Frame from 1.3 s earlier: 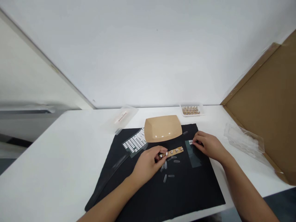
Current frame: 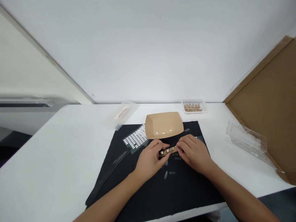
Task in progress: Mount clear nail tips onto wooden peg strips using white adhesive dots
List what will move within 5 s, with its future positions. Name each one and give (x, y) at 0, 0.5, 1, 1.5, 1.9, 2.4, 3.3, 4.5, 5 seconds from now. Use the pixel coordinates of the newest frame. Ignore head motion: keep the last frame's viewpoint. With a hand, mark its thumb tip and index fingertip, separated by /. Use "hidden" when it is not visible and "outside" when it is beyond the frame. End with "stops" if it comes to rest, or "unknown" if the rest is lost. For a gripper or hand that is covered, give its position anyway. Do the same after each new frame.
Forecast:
left hand: (168, 152)/(169, 147) (168, 153)/(169, 149) (168, 153)/(170, 150) (168, 153)/(170, 150) (168, 154)/(169, 150) (168, 154)/(170, 151) (168, 153)/(170, 151) stops

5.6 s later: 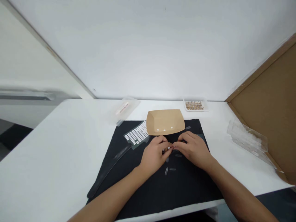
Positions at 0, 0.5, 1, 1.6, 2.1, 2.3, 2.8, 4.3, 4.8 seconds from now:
nearly empty clear adhesive dot sheet: (195, 142) (195, 142) (195, 142) (195, 142) (195, 142) (195, 142) (195, 142) (196, 147) (195, 147)
right hand: (176, 146)/(175, 146) (177, 145)/(173, 145) (175, 148)/(173, 143) (175, 147)/(175, 146) (176, 147)/(176, 147) (176, 146)/(175, 146) (193, 138)/(191, 134) (195, 138)/(195, 140) (194, 137)/(196, 141)

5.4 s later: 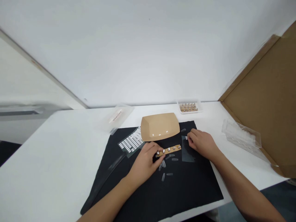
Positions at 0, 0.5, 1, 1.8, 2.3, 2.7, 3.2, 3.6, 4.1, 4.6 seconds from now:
white adhesive dot: (187, 138) (188, 137) (176, 145) (178, 144) (178, 144) (178, 144) (177, 144) (177, 144) (178, 145) (175, 151)
left hand: (163, 154)/(163, 152) (163, 154)/(164, 152) (165, 152)/(166, 148) (175, 152)/(173, 153) (175, 151)/(176, 153) (174, 151)/(176, 152) (173, 151)/(176, 151) (174, 150)/(175, 152) (173, 151)/(172, 147) (171, 152)/(171, 148)
right hand: (190, 138)/(191, 140) (190, 137)/(190, 139) (178, 147)/(178, 147) (180, 145)/(179, 145) (179, 145)/(179, 145) (179, 145)/(179, 145) (179, 146)/(179, 146) (179, 146)/(179, 146) (181, 146)/(180, 147) (177, 149)/(177, 151)

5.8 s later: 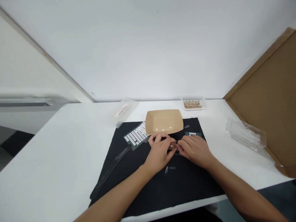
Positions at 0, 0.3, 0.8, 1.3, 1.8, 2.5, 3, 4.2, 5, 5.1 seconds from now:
right hand: (180, 143)/(181, 147) (180, 144)/(181, 147) (179, 145)/(181, 148) (179, 147)/(180, 148) (179, 148)/(180, 148) (180, 147)/(178, 145) (181, 146)/(180, 146) (183, 147)/(180, 147) stops

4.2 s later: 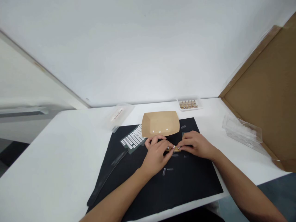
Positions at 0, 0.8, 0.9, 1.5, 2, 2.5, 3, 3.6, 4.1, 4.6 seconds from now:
left hand: (172, 148)/(172, 149) (171, 147)/(172, 150) (172, 148)/(172, 149) (169, 150)/(167, 138) (169, 151)/(167, 141) stops
right hand: (180, 148)/(177, 148) (180, 148)/(180, 150) (180, 150)/(180, 151) (190, 135)/(190, 135) (188, 135)/(188, 136) (189, 135)/(191, 138) (188, 135)/(189, 137) stops

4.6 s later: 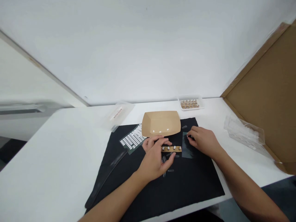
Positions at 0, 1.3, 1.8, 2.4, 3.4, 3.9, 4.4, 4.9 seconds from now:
right hand: (190, 137)/(189, 137) (189, 135)/(189, 136) (191, 138)/(187, 133) (194, 136)/(191, 136) (193, 137)/(193, 141) stops

